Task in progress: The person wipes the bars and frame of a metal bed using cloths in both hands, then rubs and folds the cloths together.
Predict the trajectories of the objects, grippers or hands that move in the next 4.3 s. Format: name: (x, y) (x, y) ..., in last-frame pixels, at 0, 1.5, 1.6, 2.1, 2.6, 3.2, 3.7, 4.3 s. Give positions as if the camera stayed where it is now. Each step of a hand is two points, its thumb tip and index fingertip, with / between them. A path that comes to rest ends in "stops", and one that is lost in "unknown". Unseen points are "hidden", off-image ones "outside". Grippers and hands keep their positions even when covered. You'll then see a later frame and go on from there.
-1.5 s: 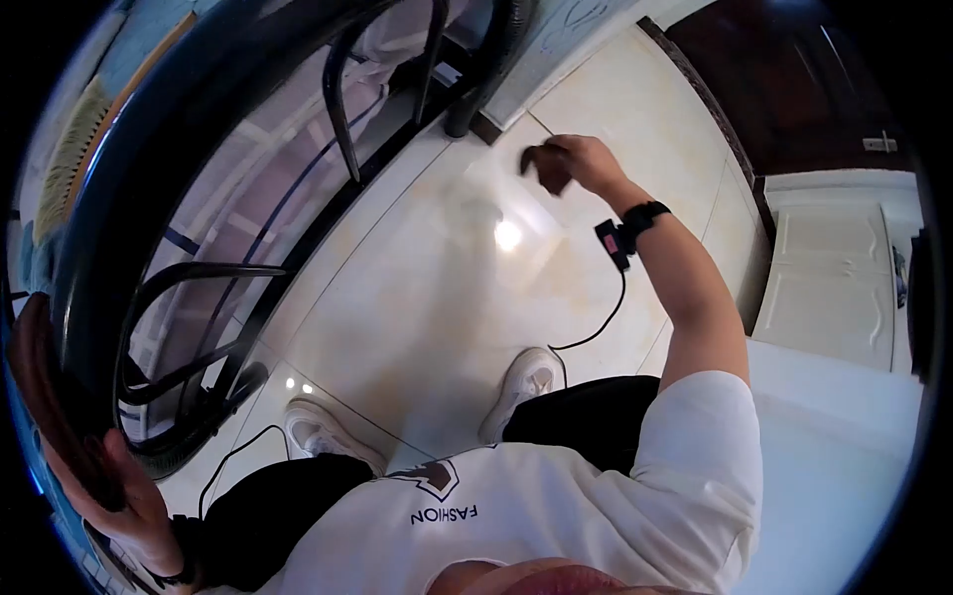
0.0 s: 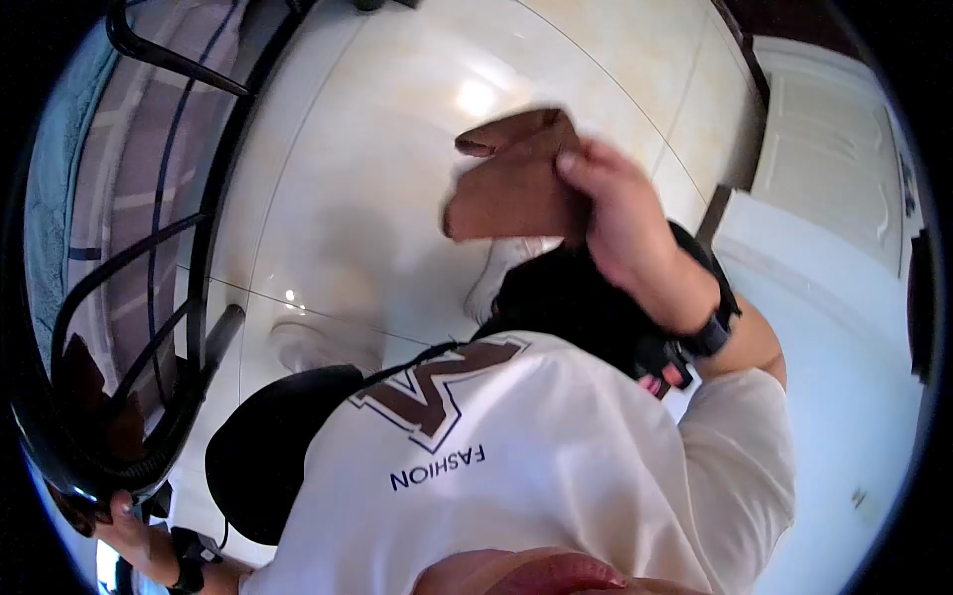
brown cloth: (77, 509) (89, 449) (91, 446) hidden hidden hidden hidden hidden
brown cloth: (515, 178) (583, 401) (697, 376) hidden hidden hidden hidden hidden
left hand: (114, 491)/(47, 447) (140, 482)/(95, 452) (142, 474)/(94, 449) unknown
right hand: (584, 154)/(563, 139) (596, 445)/(616, 396) (692, 448)/(712, 388) unknown

